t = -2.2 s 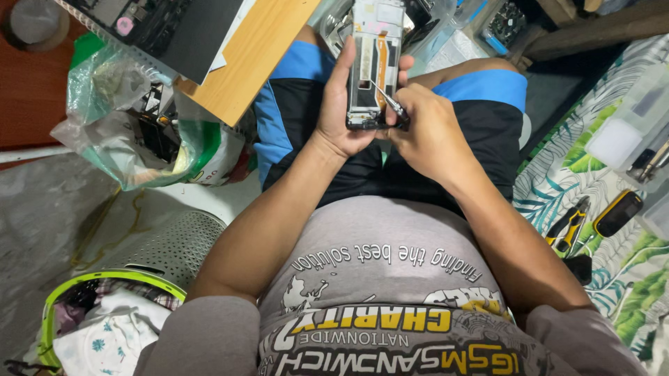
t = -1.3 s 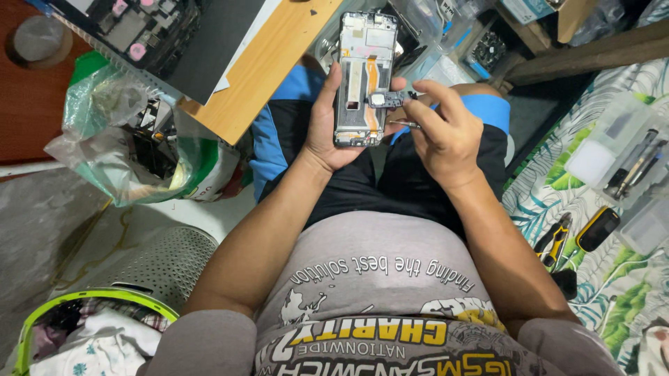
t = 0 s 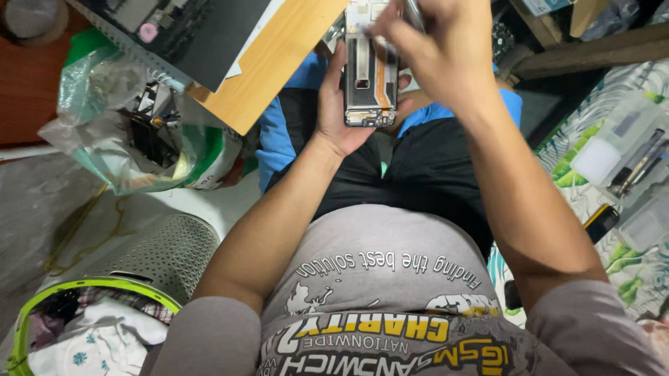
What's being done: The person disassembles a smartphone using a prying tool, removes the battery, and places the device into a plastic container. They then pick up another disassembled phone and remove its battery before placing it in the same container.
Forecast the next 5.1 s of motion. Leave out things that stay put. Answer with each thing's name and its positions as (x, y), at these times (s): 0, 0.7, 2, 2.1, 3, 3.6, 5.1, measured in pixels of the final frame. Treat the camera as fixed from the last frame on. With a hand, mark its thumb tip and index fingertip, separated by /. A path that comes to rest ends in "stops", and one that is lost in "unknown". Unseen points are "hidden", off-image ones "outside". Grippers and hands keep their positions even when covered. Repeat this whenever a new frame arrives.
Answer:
stripped silver phone frame: (371, 65) (380, 70) (393, 72) (394, 73) (404, 77) (403, 79) (403, 84)
thin metal prying tool: (414, 15) (427, 119) (437, 109) (430, 111) (393, 125) (402, 122) (395, 124)
orange flex ribbon cable: (382, 78) (388, 76) (400, 81) (400, 81) (407, 86) stops
small dark charging circuit board: (371, 118) (375, 123) (385, 129) (385, 129) (380, 133) stops
left hand: (335, 46)/(388, 46) (348, 48)/(399, 47) (357, 52)/(412, 52) (358, 51)/(414, 54) (376, 59)/(417, 70) (379, 60)/(418, 76) (379, 62)/(416, 79)
right hand: (400, 28)/(396, 23) (399, 127)/(414, 115) (409, 112)/(423, 104) (408, 116)/(421, 102) (402, 135)/(402, 122) (398, 131)/(404, 118) (393, 131)/(401, 121)

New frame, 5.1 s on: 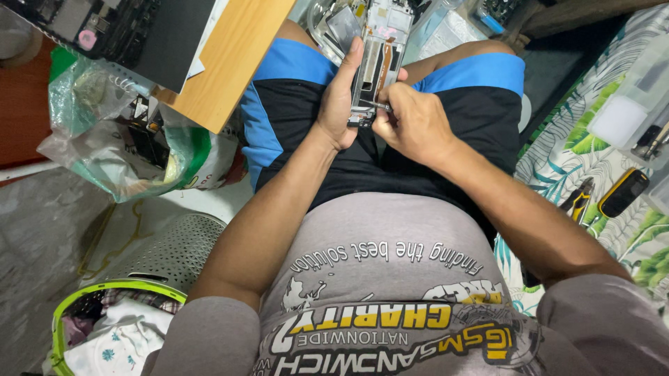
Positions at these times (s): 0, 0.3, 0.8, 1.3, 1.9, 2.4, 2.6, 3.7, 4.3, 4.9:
stripped silver phone frame: (380, 63) (383, 61) (375, 57) (376, 57) (383, 64) (381, 66) (383, 66) (377, 59) (384, 49) (383, 64)
thin metal prying tool: (378, 106) (390, 89) (417, 53) (433, 39) (408, 50) (414, 72) (409, 68) (429, 67) (370, 83) (405, 37)
orange flex ribbon cable: (385, 69) (386, 64) (381, 76) (382, 75) (385, 81) (383, 82) (383, 83) (381, 67) (390, 51) (391, 95)
small dark charging circuit board: (361, 119) (363, 119) (367, 120) (368, 119) (370, 122) (372, 122) (372, 121) (370, 115) (375, 119) (381, 122)
left hand: (350, 42)/(394, 55) (358, 44)/(389, 58) (337, 39)/(392, 49) (339, 42)/(390, 51) (358, 51)/(393, 57) (357, 51)/(389, 64) (362, 54)/(390, 65) (347, 44)/(380, 43) (350, 66)/(376, 44) (390, 70)/(402, 61)
right hand: (378, 113)/(384, 102) (379, 114)/(383, 101) (406, 52)/(402, 28) (400, 51)/(422, 47) (403, 60)/(415, 61) (399, 65)/(414, 66) (398, 68)/(408, 70) (410, 75)/(394, 79) (365, 89)/(367, 84) (373, 42)/(376, 44)

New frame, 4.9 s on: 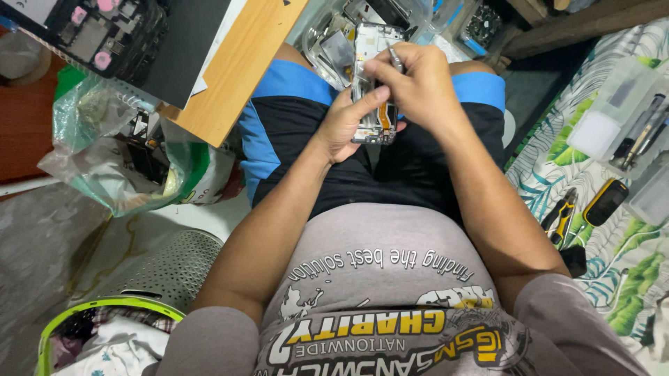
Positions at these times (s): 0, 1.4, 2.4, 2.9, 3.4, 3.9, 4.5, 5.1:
stripped silver phone frame: (375, 84) (352, 69) (357, 73) (364, 75) (355, 73) (357, 72) (362, 77) (368, 81)
thin metal prying tool: (396, 60) (442, 138) (430, 113) (502, 72) (384, 129) (364, 141) (366, 149) (388, 160)
orange flex ribbon cable: (384, 113) (376, 136) (396, 102) (471, 86) (374, 160) (358, 159) (352, 161) (356, 174)
small dark charging circuit board: (374, 138) (359, 122) (364, 124) (364, 131) (359, 128) (356, 125) (358, 129) (368, 137)
left hand: (382, 89)/(393, 81) (346, 67)/(370, 63) (347, 66)/(373, 67) (339, 62)/(383, 64) (329, 57)/(373, 56) (334, 60)/(372, 64) (341, 62)/(377, 74) (347, 62)/(383, 77)
right hand: (366, 64)/(369, 66) (416, 128)/(412, 124) (402, 111)/(401, 105) (463, 64)/(468, 67) (370, 138)/(374, 120) (363, 143)/(362, 123) (366, 152)/(365, 130) (370, 160)/(376, 150)

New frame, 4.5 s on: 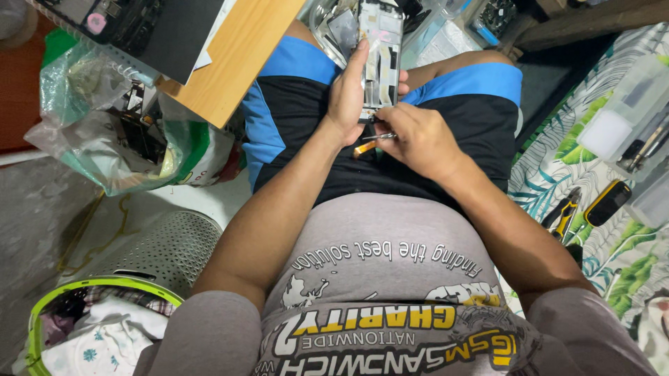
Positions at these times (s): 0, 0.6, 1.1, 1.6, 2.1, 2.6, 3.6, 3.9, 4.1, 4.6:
stripped silver phone frame: (380, 61) (386, 65) (389, 66) (406, 79) (402, 82) (391, 76) (393, 82) (397, 84) (399, 84) (388, 86)
thin metal prying tool: (380, 137) (402, 150) (503, 78) (491, 88) (462, 94) (454, 92) (454, 103) (459, 99) (455, 95) (463, 93)
orange flex ribbon cable: (365, 148) (368, 162) (467, 78) (447, 66) hidden hidden (426, 105) (426, 101) (426, 98) (425, 91)
small dark charging circuit board: (372, 116) (383, 124) (452, 89) (448, 82) (439, 83) (430, 84) (426, 95) (426, 96) (426, 96) (432, 88)
left hand: (360, 44)/(396, 59) (366, 44)/(402, 62) (365, 46)/(411, 61) (396, 82)/(428, 77) (399, 82)/(424, 89) (389, 75)/(416, 85) (380, 70)/(414, 84) (383, 71)/(414, 86) (388, 76)/(415, 91) (378, 75)/(407, 88)
right hand: (379, 140)/(380, 117) (384, 149)/(391, 139) (470, 74)/(470, 77) (463, 75)/(465, 82) (436, 83)/(436, 90) (424, 95)/(424, 79) (424, 113)/(422, 98) (429, 106)/(429, 97) (426, 104)/(426, 98) (437, 89)/(434, 88)

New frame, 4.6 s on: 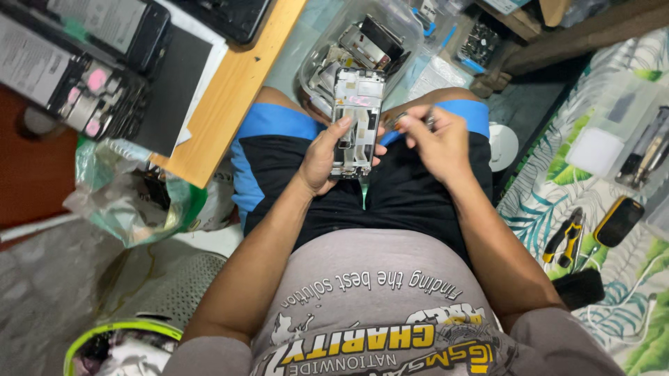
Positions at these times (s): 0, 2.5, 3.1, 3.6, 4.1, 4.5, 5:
thin metal prying tool: (430, 120) hidden hidden outside (491, 160) (517, 214) (547, 273)
black working smartphone: (578, 288) (578, 288) (578, 288) (578, 288) (578, 288) (578, 288) (551, 261)
right hand: (405, 119)/(403, 118) outside outside outside/(490, 8) (477, 159)/(482, 157) (512, 256)/(518, 259) (513, 253)/(539, 278)

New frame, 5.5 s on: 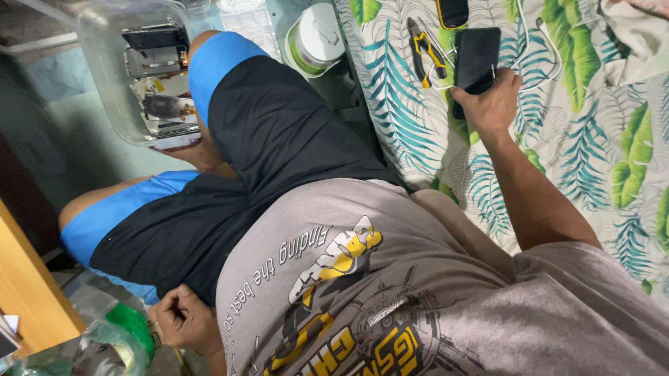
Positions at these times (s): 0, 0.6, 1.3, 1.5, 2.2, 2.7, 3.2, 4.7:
black working smartphone: (476, 68) (468, 72) (467, 70) (477, 59) (526, 57) (526, 57) (526, 57) hidden
left hand: (180, 285)/(178, 291) (184, 283)/(182, 291) (182, 279)/(180, 286) (191, 274)/(189, 281) (191, 276)/(189, 284) (167, 228)/(114, 225) (98, 198)/(101, 186) outside
right hand: (454, 92)/(498, 75) (446, 93)/(488, 75) (453, 85)/(473, 84) (463, 82)/(489, 82) (469, 96)/(477, 90) (470, 90)/(485, 85) (456, 86)/(466, 76) (185, 163)/(182, 157)

